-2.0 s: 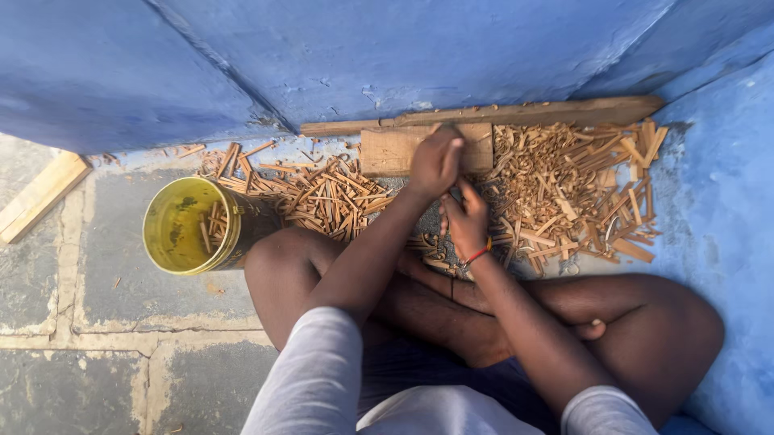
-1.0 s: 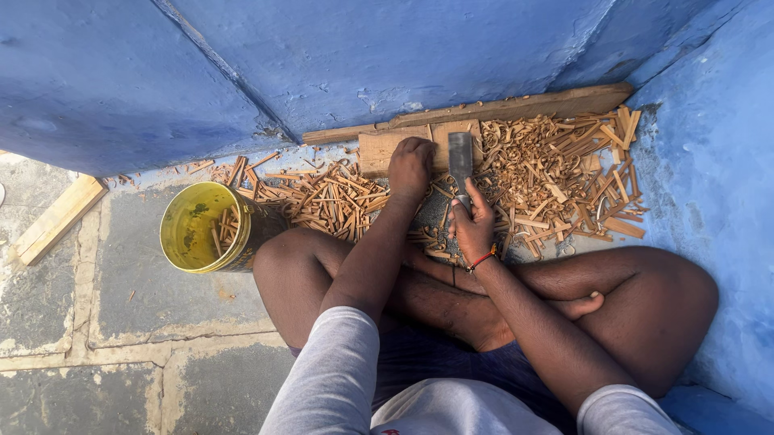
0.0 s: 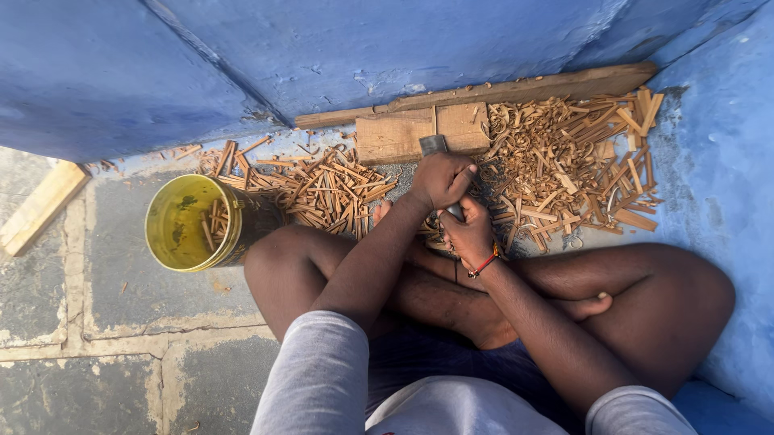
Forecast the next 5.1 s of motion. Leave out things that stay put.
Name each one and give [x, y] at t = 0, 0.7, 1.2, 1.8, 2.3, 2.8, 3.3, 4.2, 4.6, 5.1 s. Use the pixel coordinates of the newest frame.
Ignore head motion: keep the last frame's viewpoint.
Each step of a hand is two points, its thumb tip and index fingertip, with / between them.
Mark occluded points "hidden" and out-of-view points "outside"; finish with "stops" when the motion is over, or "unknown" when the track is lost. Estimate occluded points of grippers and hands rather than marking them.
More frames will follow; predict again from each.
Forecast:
wide metal chisel with wooden handle: [447, 188] [455, 163] [472, 179] [466, 182] [460, 189] [451, 168] [457, 188] [455, 169] [473, 167] [556, 158]
left hand: [475, 169]/[463, 179] [437, 127]/[443, 129] [427, 149]/[432, 133] [443, 135]/[444, 130] [489, 174]/[476, 180] [476, 131]/[477, 146] [487, 160]/[473, 172] [485, 132]/[483, 140] [424, 123]/[412, 122] [479, 123]/[477, 105]
right hand: [439, 213]/[442, 210] [442, 191]/[459, 158] [458, 202]/[477, 170] [456, 206]/[471, 175] [451, 214]/[456, 210] [444, 193]/[447, 190] [445, 212]/[449, 208] [447, 188]/[448, 183] [459, 193]/[479, 161] [538, 175]/[563, 154]

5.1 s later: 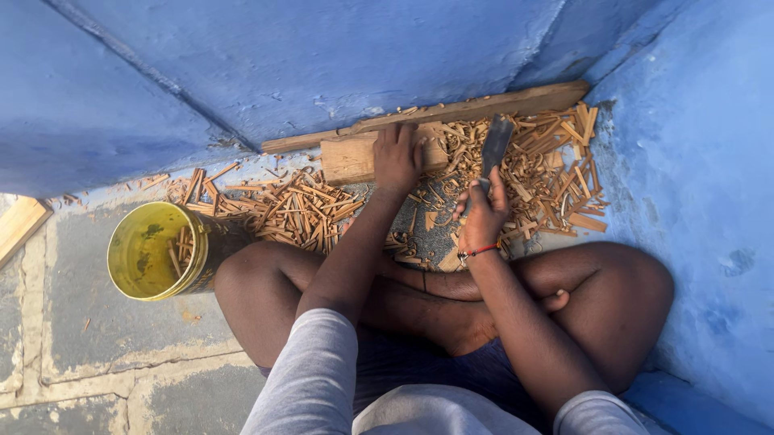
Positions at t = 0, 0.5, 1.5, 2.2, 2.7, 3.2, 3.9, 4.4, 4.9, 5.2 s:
wide metal chisel with wooden handle: [489, 167] [502, 149] [437, 177] [409, 176] [409, 180] [409, 181] [410, 183] [400, 200] [389, 193] [387, 188]
small thin wooden stick: hidden hidden [364, 168] [362, 153] [368, 149] [362, 150] [378, 136] stops
left hand: [419, 142]/[415, 126] [450, 128]/[447, 124] [354, 167]/[358, 157] [373, 175]/[367, 160] [365, 169]/[372, 162] [358, 169]/[363, 159] [376, 156]/[380, 144] [407, 184]/[406, 184] [412, 173]/[403, 185] [413, 164]/[408, 177]
right hand: [474, 183]/[494, 163] [487, 163]/[504, 147] [425, 191]/[441, 168] [406, 197]/[415, 171] [403, 200]/[414, 176] [403, 201]/[414, 177] [404, 205]/[416, 178] [392, 222]/[398, 202] [386, 219]/[385, 217] [384, 209]/[384, 205]

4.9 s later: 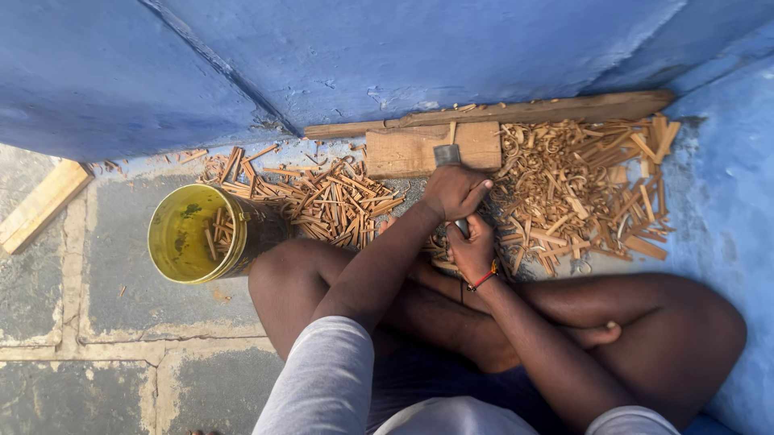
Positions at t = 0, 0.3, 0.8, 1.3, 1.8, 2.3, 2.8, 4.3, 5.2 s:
wide metal chisel with wooden handle: [457, 201] [455, 194] [460, 194] [456, 188] [455, 184] [501, 190] [480, 195] [466, 205] [458, 198]
small thin wooden stick: [452, 133] [452, 133] [452, 133] [452, 133] [454, 141] [457, 150] [453, 144] stops
left hand: [489, 184]/[473, 193] [489, 174]/[478, 185] [496, 165]/[488, 174] [490, 156]/[479, 170] [435, 150]/[436, 163] [448, 171]/[453, 158] [442, 174]/[455, 153] [494, 191]/[485, 193] [475, 158]/[471, 168]
right hand: [448, 226]/[448, 224] [447, 215]/[448, 211] [451, 210]/[452, 207] [449, 209]/[451, 206] [450, 202]/[462, 175] [490, 207]/[506, 184] [471, 212]/[483, 189] [457, 229]/[461, 223] [449, 219]/[449, 206]

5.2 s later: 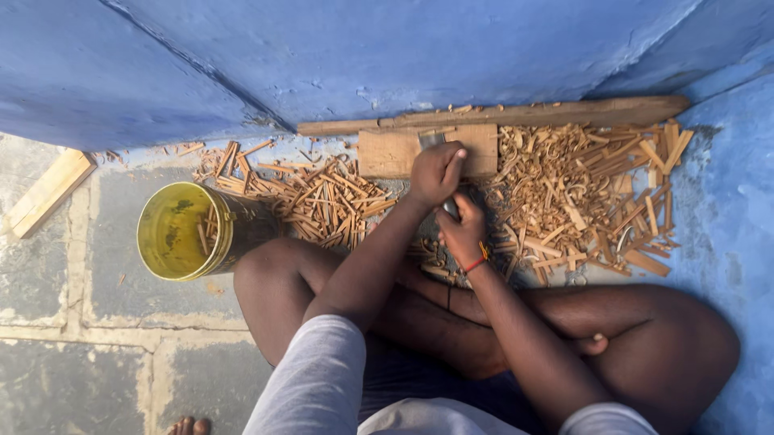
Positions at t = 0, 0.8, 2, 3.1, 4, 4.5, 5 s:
wide metal chisel with wooden handle: [445, 190] [469, 188] [463, 138] [463, 112] [463, 108] [454, 104] [457, 109]
left hand: [462, 148]/[458, 158] [435, 140]/[432, 142] [421, 138]/[426, 137] [438, 139]/[434, 135] stops
right hand: [435, 211]/[437, 197] [457, 211]/[473, 184] [453, 132]/[471, 119] [474, 70]/[474, 86] [478, 68]/[477, 83] [465, 62]/[465, 77] [467, 75]/[465, 86]

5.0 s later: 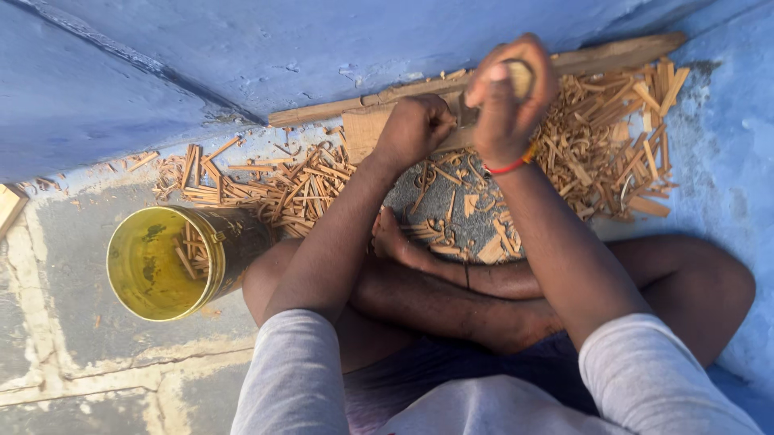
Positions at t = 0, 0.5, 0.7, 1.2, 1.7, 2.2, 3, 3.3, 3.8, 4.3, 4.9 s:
wide metal chisel with wooden handle: [483, 100] [480, 107] [480, 104] [475, 102] [473, 108] [473, 108] [496, 160] [501, 180] [509, 158] [481, 187] [465, 165]
small thin wooden stick: hidden hidden hidden hidden hidden hidden [429, 106] [405, 129] hidden hidden hidden
left hand: [447, 127]/[442, 127] [449, 131]/[443, 129] [448, 128]/[440, 128] [448, 130]/[438, 131] [447, 131]/[441, 130] [449, 132]/[440, 130] [412, 94]/[414, 93] [386, 123]/[385, 119] [150, 234]/[141, 231] [496, 194]/[500, 179] [593, 90]/[588, 88]
right hand: [494, 63]/[487, 73] [499, 63]/[489, 77] [497, 75]/[487, 85] [491, 73]/[485, 84] [490, 83]/[483, 90] [489, 76]/[480, 90] [518, 180]/[507, 166] [506, 202]/[495, 186] [517, 155]/[506, 147] [467, 213]/[465, 197] [459, 221]/[458, 207]

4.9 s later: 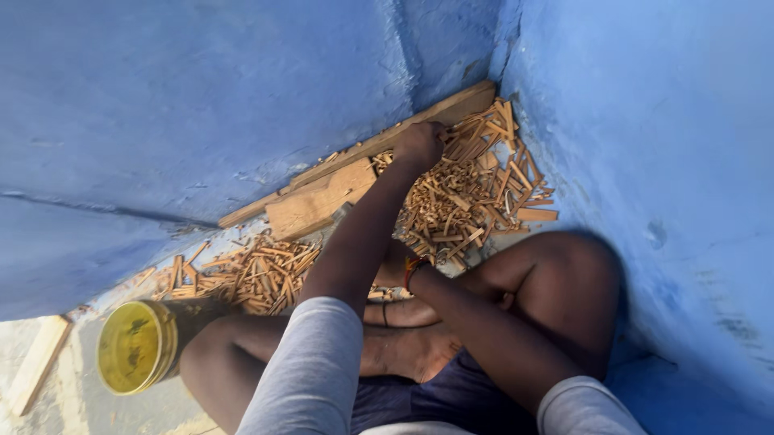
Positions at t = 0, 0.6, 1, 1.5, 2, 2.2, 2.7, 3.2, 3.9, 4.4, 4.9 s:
wide metal chisel with wooden handle: [351, 219] [346, 231] [345, 229] [354, 224] [355, 211] [355, 216] [352, 230] [365, 235] [369, 215] [355, 221] [391, 214]
small flat wooden stick: hidden hidden hidden [476, 176] [412, 250] [415, 269] [436, 296] [320, 190] [330, 186] [328, 193] [333, 188]
left hand: [440, 138]/[441, 136] [483, 127]/[487, 120] [480, 136]/[490, 121] [467, 186]/[474, 179] [410, 257]/[414, 242] [404, 279]/[408, 241] [426, 293]/[420, 268] [331, 192]/[328, 184] [332, 188]/[329, 188] [332, 216]/[336, 209] [330, 213]/[335, 205]
right hand: [352, 265]/[360, 255] [353, 274]/[355, 263] [355, 269]/[356, 260] [367, 255]/[368, 244] [363, 245]/[365, 218] [358, 252]/[357, 224] [357, 263]/[358, 242] [376, 262]/[364, 246] [367, 240]/[369, 208] [360, 245]/[356, 217] [388, 225]/[397, 196]

